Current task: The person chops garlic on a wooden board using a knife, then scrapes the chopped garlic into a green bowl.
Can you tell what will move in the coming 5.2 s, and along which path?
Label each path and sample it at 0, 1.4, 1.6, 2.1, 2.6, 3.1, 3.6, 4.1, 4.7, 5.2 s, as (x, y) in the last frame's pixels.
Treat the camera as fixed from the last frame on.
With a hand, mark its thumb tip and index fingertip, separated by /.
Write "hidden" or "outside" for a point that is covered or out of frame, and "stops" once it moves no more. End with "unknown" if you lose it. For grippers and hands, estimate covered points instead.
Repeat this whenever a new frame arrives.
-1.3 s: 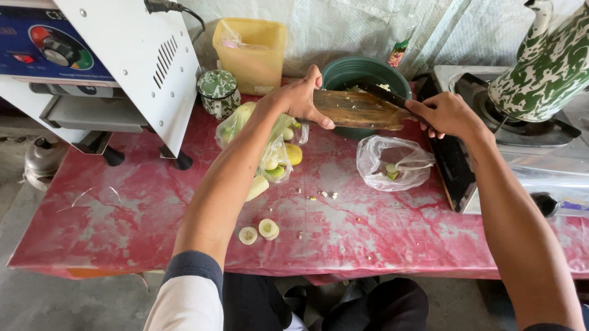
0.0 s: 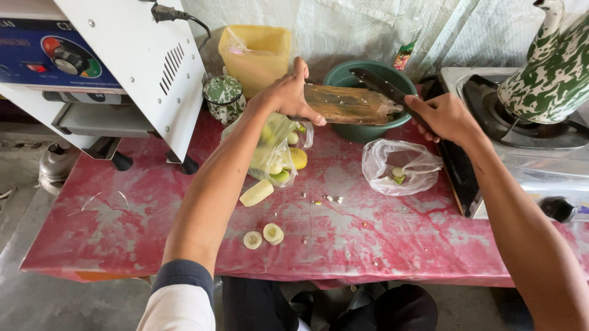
wooden cutting board: (348, 105) (339, 115) (337, 196) (339, 241) (331, 232) stops
black-handled knife: (398, 96) (417, 90) (429, 154) (403, 246) (362, 251) (367, 253) (363, 260) (360, 258) (354, 268) (354, 263)
pale round vegetable slice: (271, 232) (271, 232) (271, 232) (271, 232) (271, 232) (265, 236) (266, 232) (327, 243) (334, 282) (334, 282)
left hand: (320, 124)/(306, 73) (308, 147)/(287, 88) (295, 231)/(288, 164) (306, 272)/(299, 218) (273, 243)/(267, 218) (265, 235)/(264, 219) (258, 243)/(263, 231) (319, 263)/(324, 254) (314, 262)/(316, 251) (314, 259)/(313, 249)
right hand: (407, 98)/(422, 128) (423, 95)/(423, 125) (445, 175)/(434, 193) (415, 267)/(405, 282) (371, 277)/(368, 273) (376, 276)/(370, 275) (369, 288)/(367, 282) (357, 291)/(365, 268) (351, 303)/(358, 280) (354, 295)/(360, 272)

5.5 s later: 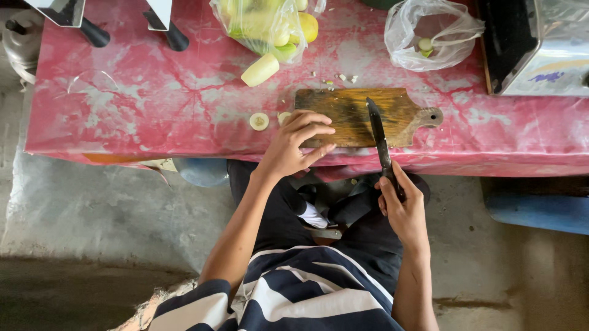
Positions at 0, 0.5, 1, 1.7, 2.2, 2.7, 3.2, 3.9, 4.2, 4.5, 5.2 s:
black-handled knife: (383, 151) (384, 145) (391, 144) (394, 148) (385, 144) (378, 150) (374, 153) (368, 159) (362, 159) (359, 151) (356, 150)
pale round vegetable slice: (285, 119) (285, 119) (285, 119) (285, 119) (285, 119) (289, 117) (292, 115) (345, 125) stops
left hand: (330, 147)/(332, 132) (327, 147)/(328, 130) (323, 142)/(322, 127) (300, 124)/(298, 108) (282, 131)/(275, 109) (290, 133)/(294, 108) (288, 124)/(292, 113) (339, 135)/(339, 122) stops
right hand: (383, 180)/(390, 158) (386, 172)/(388, 150) (394, 171)/(393, 150) (397, 174)/(396, 153) (390, 176)/(390, 155) (379, 180)/(381, 158) (374, 183)/(376, 162) (367, 190)/(376, 167) (363, 191)/(371, 169) (358, 181)/(365, 158) (356, 180)/(363, 157)

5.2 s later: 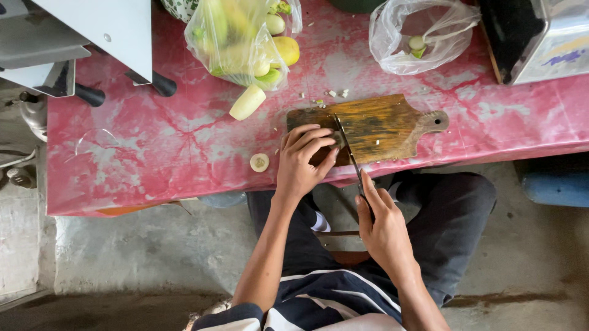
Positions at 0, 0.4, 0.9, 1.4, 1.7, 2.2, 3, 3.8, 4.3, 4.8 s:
right hand: (359, 198)/(363, 172) (364, 202)/(369, 175) (358, 193)/(362, 167) (359, 202)/(364, 174) (356, 194)/(360, 167) (354, 194)/(359, 166) (351, 191)/(356, 162) (351, 188)/(355, 160) (348, 194)/(354, 168) (350, 200)/(354, 172)

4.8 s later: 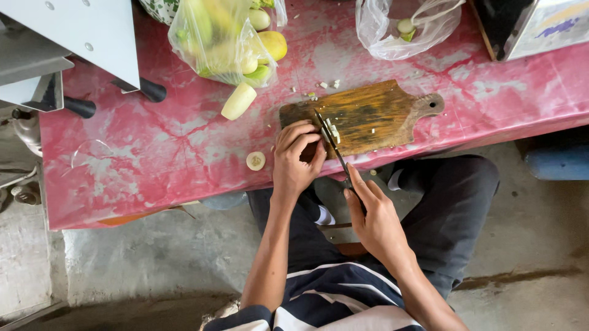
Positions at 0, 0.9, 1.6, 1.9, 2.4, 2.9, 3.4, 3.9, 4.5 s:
black-handled knife: (341, 161) (337, 156) (349, 156) (351, 158) (350, 161) (346, 159) (344, 155) (346, 153) (342, 146)
pale round vegetable slice: (256, 161) (256, 161) (264, 171) (276, 158) (320, 138) (323, 134) stops
pale round vegetable slice: (332, 133) (336, 132) (346, 129) stops
left hand: (321, 142)/(318, 139) (324, 141)/(320, 138) (276, 167)/(269, 155) (288, 155)/(277, 144) (318, 150)/(315, 134) (323, 146)/(319, 132) stops
right hand: (347, 195)/(351, 166) (342, 189)/(346, 161) (355, 189)/(358, 160) (356, 192)/(362, 163) (356, 196)/(361, 167) (353, 195)/(356, 166) (350, 193)/(354, 165) (353, 188)/(357, 161) (348, 183)/(352, 152)

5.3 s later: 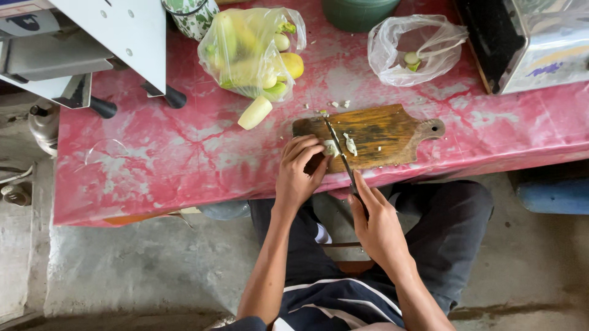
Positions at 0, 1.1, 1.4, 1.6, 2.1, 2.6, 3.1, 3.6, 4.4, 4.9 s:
black-handled knife: (346, 165) (341, 163) (342, 153) (341, 168) (335, 157) (338, 165) (336, 163) (331, 156) (324, 161) (365, 153)
pale round vegetable slice: (330, 148) (329, 148) (328, 149) (327, 148) (326, 150) (327, 149) (329, 148) (331, 149) (326, 154) (312, 147)
left hand: (328, 158)/(322, 148) (327, 157)/(322, 149) (325, 156)/(321, 149) (324, 157)/(321, 151) (323, 156)/(319, 150) (321, 156)/(318, 152) (322, 156)/(318, 150) (321, 156)/(318, 152) (317, 161)/(314, 158) (311, 157)/(307, 156)
right hand: (351, 199)/(356, 172) (344, 194)/(350, 168) (346, 187)/(351, 158) (346, 197)/(351, 170) (341, 188)/(344, 161) (342, 196)/(346, 170) (343, 195)/(349, 169) (339, 188)/(342, 160) (332, 188)/(333, 163) (367, 186)/(374, 159)

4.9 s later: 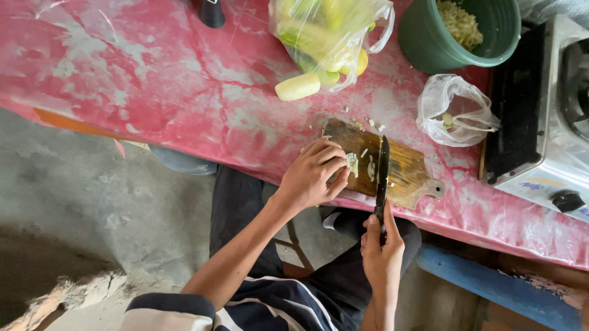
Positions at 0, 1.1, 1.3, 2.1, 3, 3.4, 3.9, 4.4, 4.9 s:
black-handled knife: (381, 188) (365, 183) (366, 184) (369, 186) (373, 187) (400, 198) (397, 200) (391, 188) (394, 186)
pale round vegetable slice: (352, 164) (364, 166) (363, 166) (363, 168) (363, 169) hidden hidden hidden (371, 168)
left hand: (346, 172)/(342, 168) (362, 173)/(370, 152) (369, 174)/(367, 156) (381, 179)/(364, 156) (380, 208)/(380, 179) (365, 190)/(368, 179) (381, 180)/(374, 171) (381, 181)/(384, 169) (375, 183)/(393, 171)
right hand: (371, 219)/(384, 197) (360, 214)/(374, 193) (359, 211)/(372, 190) (361, 214)/(374, 192) (366, 219)/(377, 202) (391, 228)/(401, 208) (389, 232)/(400, 212) (387, 224)/(394, 203) (388, 217)/(395, 198)

